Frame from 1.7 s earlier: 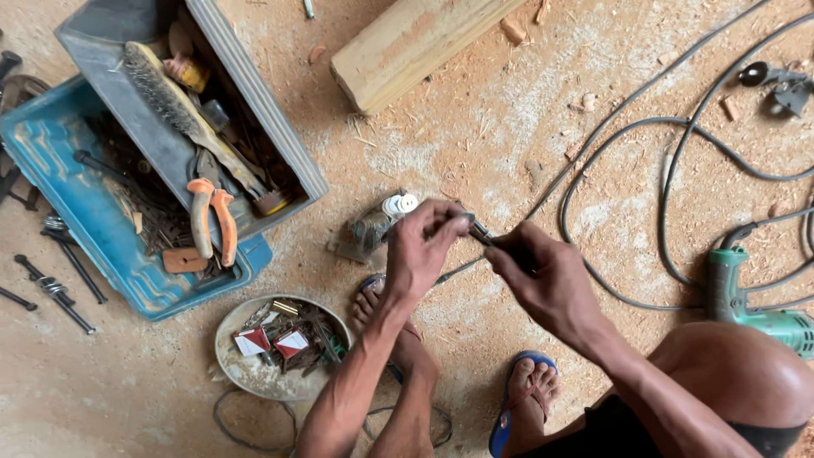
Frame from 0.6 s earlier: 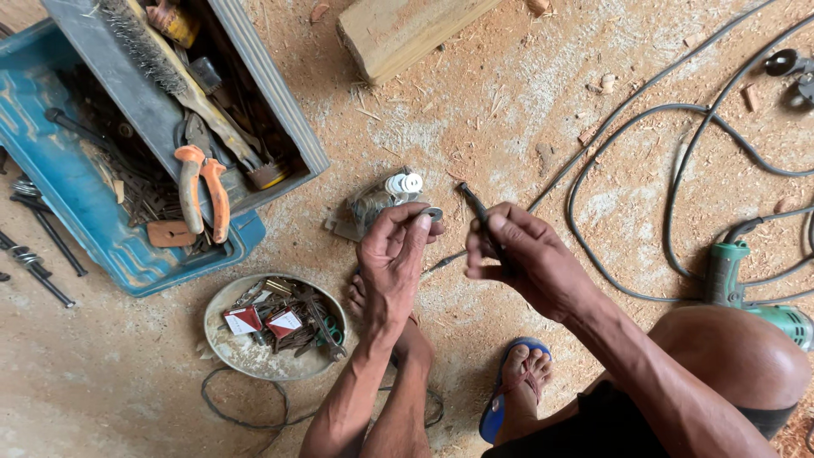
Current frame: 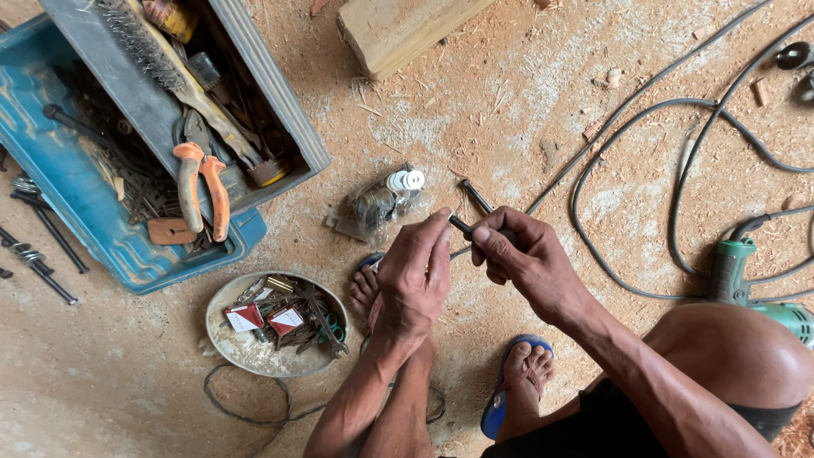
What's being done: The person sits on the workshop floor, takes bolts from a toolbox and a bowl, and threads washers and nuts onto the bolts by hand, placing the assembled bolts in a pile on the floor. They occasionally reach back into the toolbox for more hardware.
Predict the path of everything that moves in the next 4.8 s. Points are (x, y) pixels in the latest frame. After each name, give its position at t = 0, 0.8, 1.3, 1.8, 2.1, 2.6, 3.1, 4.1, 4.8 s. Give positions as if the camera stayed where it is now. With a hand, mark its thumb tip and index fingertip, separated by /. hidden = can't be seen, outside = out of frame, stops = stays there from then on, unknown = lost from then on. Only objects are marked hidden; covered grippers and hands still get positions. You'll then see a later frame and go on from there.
black bolt: (471, 234) (507, 228) (491, 234) (489, 222) (480, 234) (507, 228) (467, 159) (487, 156) (487, 156)
clear plastic bag: (384, 205) (384, 205) (384, 205) (384, 205) (384, 205) (384, 205) (388, 209) (387, 222) (385, 223)
bunch of black bolts, nuts and washers: (387, 200) (387, 200) (387, 200) (387, 200) (387, 200) (387, 200) (389, 201) (392, 214) (388, 217)
grey metal washer: (444, 226) (457, 252) (446, 231) (437, 210) (464, 225) (506, 227) hidden hidden hidden
left hand: (445, 231)/(444, 210) (440, 243)/(451, 240) (449, 234)/(471, 220) (432, 221)/(438, 199) (455, 239)/(462, 216) (494, 267)/(520, 251) (372, 230)/(358, 194) (348, 218)/(343, 205) (340, 197)/(353, 188)
right hand: (482, 234)/(474, 244) (517, 211)/(496, 235) (498, 250)/(487, 240) (497, 227)/(486, 232) (480, 240)/(477, 239) (519, 208)/(492, 215) (477, 170)/(478, 161) (422, 236)/(428, 196) (414, 236)/(420, 212)

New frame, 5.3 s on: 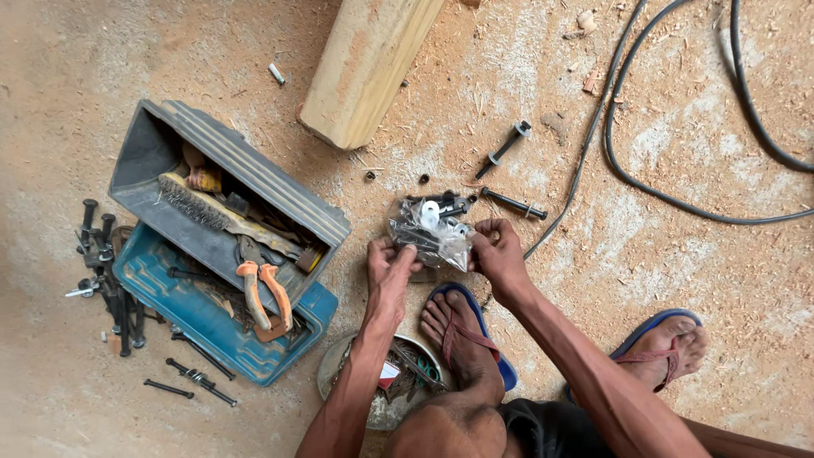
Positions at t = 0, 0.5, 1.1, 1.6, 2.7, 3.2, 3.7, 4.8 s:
clear plastic bag: (432, 237) (428, 229) (435, 227) (434, 225) (435, 234) (439, 234) (439, 240) (480, 189)
bunch of black bolts, nuts and washers: (429, 226) (432, 210) (436, 211) (433, 209) (424, 214) (431, 214) (435, 217) (437, 224)
left hand: (411, 248)/(399, 240) (396, 250)/(403, 256) (431, 263)/(422, 270) (456, 268)/(458, 282) (462, 308)/(446, 300) (427, 261)/(423, 266) (418, 262)/(416, 278) (399, 259)/(405, 259)
right hand: (475, 235)/(477, 231) (467, 237)/(472, 239) (473, 230)/(475, 245) (482, 237)/(483, 245) (476, 243)/(476, 228) (470, 242)/(472, 254) (472, 250)/(477, 247) (515, 205)/(507, 198)

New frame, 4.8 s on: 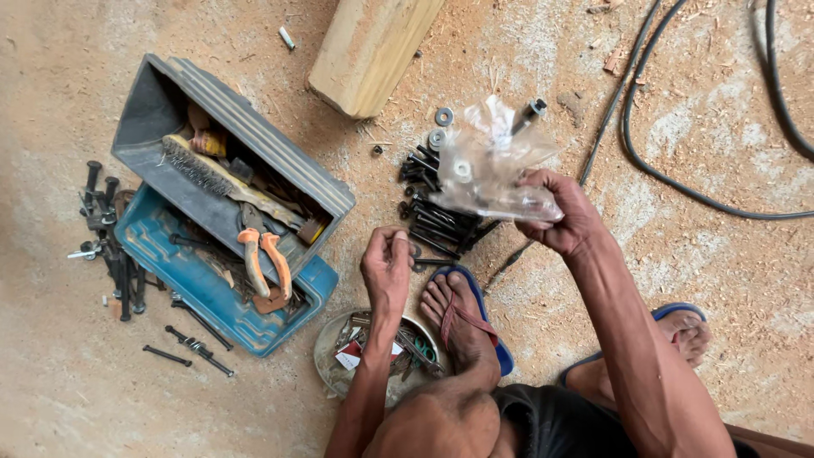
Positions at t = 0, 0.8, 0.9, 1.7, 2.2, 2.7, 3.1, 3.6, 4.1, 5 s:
black bolt: (525, 118) (525, 118) (525, 118) (525, 118) (527, 134) (664, 144) (573, 226) (569, 231) (575, 242) (563, 239)
clear plastic bag: (490, 168) (491, 216) (507, 158) outside hidden hidden hidden hidden hidden hidden
small black nut: (376, 150) (376, 150) (376, 150) (376, 150) (397, 159) (480, 153) (517, 211) (539, 227) (541, 232) (545, 242)
left hand: (403, 236)/(409, 236) (445, 199)/(452, 178) (409, 190)/(417, 169) (383, 190)/(372, 151) (403, 167)/(396, 159) (470, 158)/(476, 152) (506, 218)/(513, 202) (530, 236)/(532, 222) (559, 232)/(557, 236) (549, 248)/(548, 238)
right hand: (525, 187)/(518, 180) (540, 175)/(515, 180) (576, 136)/(548, 136) (580, 112)/(561, 70) (534, 140)/(530, 131) (637, 166)/(632, 163) (565, 235)/(564, 217) (572, 245)/(572, 231) (573, 251)/(576, 241) (583, 237)/(576, 242)

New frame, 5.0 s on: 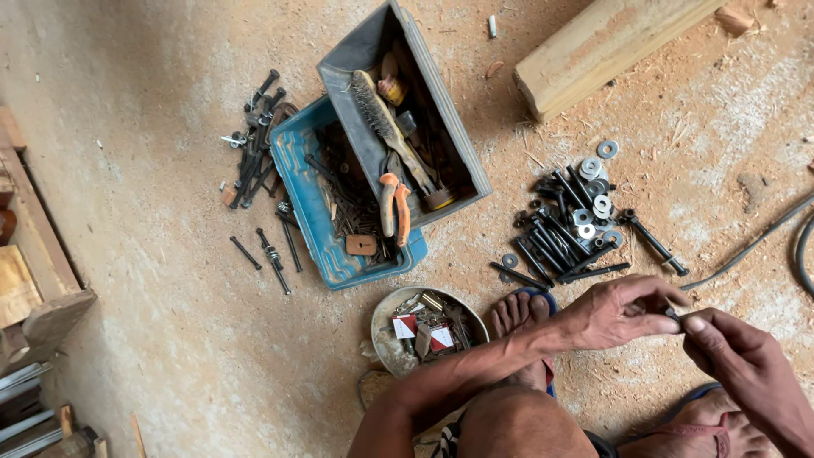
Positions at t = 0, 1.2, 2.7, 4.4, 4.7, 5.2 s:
black bolt: (682, 319) (504, 329) (307, 140) hidden (380, 261) (380, 261)
left hand: (670, 320)/(668, 311) (481, 332)/(484, 330) (289, 151)/(279, 137) (369, 267)/(366, 268) (516, 287)/(515, 280) (590, 224)/(593, 215)
right hand: (695, 328)/(682, 330) (642, 318)/(626, 291) (708, 298)/(698, 283) (761, 307)/(755, 292) (688, 286)/(692, 270) (667, 267)/(676, 267)

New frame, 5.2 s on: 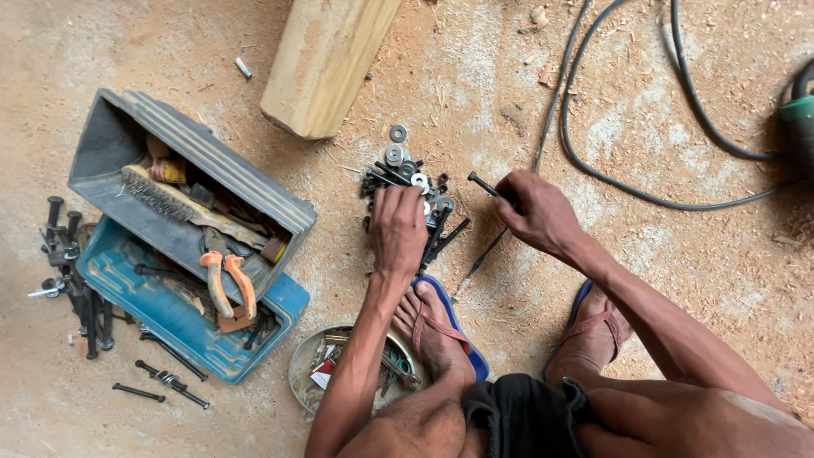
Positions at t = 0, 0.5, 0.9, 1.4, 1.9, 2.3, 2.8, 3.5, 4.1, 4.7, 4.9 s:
black bolt: (490, 190) (511, 225) (503, 251) (496, 240) (510, 226) (504, 217) (512, 234) (506, 240) (502, 239) stops
grey metal washer: (398, 132) (398, 132) (398, 132) (398, 132) (391, 134) (446, 181) (483, 225) hidden hidden hidden hidden
left hand: (423, 198)/(421, 189) (465, 189)/(465, 182) (485, 241)/(476, 248) (466, 227)/(455, 256) (393, 139)/(383, 135) (436, 176)/(441, 184) (473, 221)/(477, 231) (469, 233)/(474, 227) (469, 240)/(477, 228) stops
right hand: (497, 203)/(506, 198) (519, 220)/(504, 234) (506, 256)/(501, 258) (498, 251)/(504, 234) (509, 234)/(504, 220) (500, 222)/(490, 208) (502, 237)/(496, 201) (510, 251)/(506, 233) (510, 253)/(510, 238) stops

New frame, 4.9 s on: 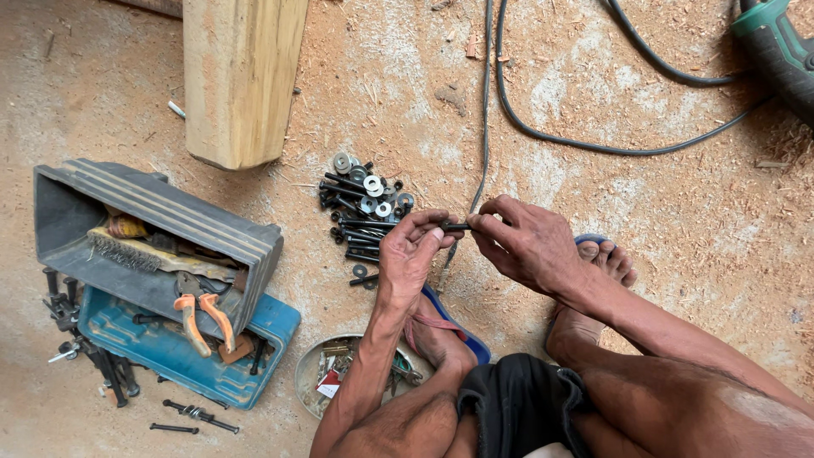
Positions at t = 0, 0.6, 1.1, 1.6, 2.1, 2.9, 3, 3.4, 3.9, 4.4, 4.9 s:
black bolt: (462, 228) (462, 230) (475, 230) (479, 225) (458, 257) (258, 355) stops
black bolt: (417, 234) (417, 234) (417, 234) (417, 234) (417, 234) (417, 234) (415, 247) (435, 232) (446, 231) (437, 259) (449, 230)
grey metal washer: (359, 271) (359, 271) (359, 271) (359, 271) (359, 271) (359, 271) (359, 271) (359, 271) (358, 271) (411, 259) (428, 231)
left hand: (439, 231)/(445, 214) (446, 237)/(448, 222) (457, 233)/(460, 227) (477, 232)/(468, 225) (445, 270)/(450, 258) (344, 335)/(339, 329) (370, 305)/(360, 304) (376, 286)/(365, 287) (373, 270)/(357, 271) (409, 265)/(410, 254) (432, 232)/(435, 221)
right hand: (477, 238)/(473, 222) (475, 237)/(480, 225) (476, 242)/(481, 228) (492, 233)/(493, 226) (464, 255)/(473, 269) (443, 235)/(426, 226) (449, 236)/(434, 229) (455, 244)/(449, 230) (451, 241)/(446, 231) (444, 266)/(427, 250) (460, 239)/(450, 220)

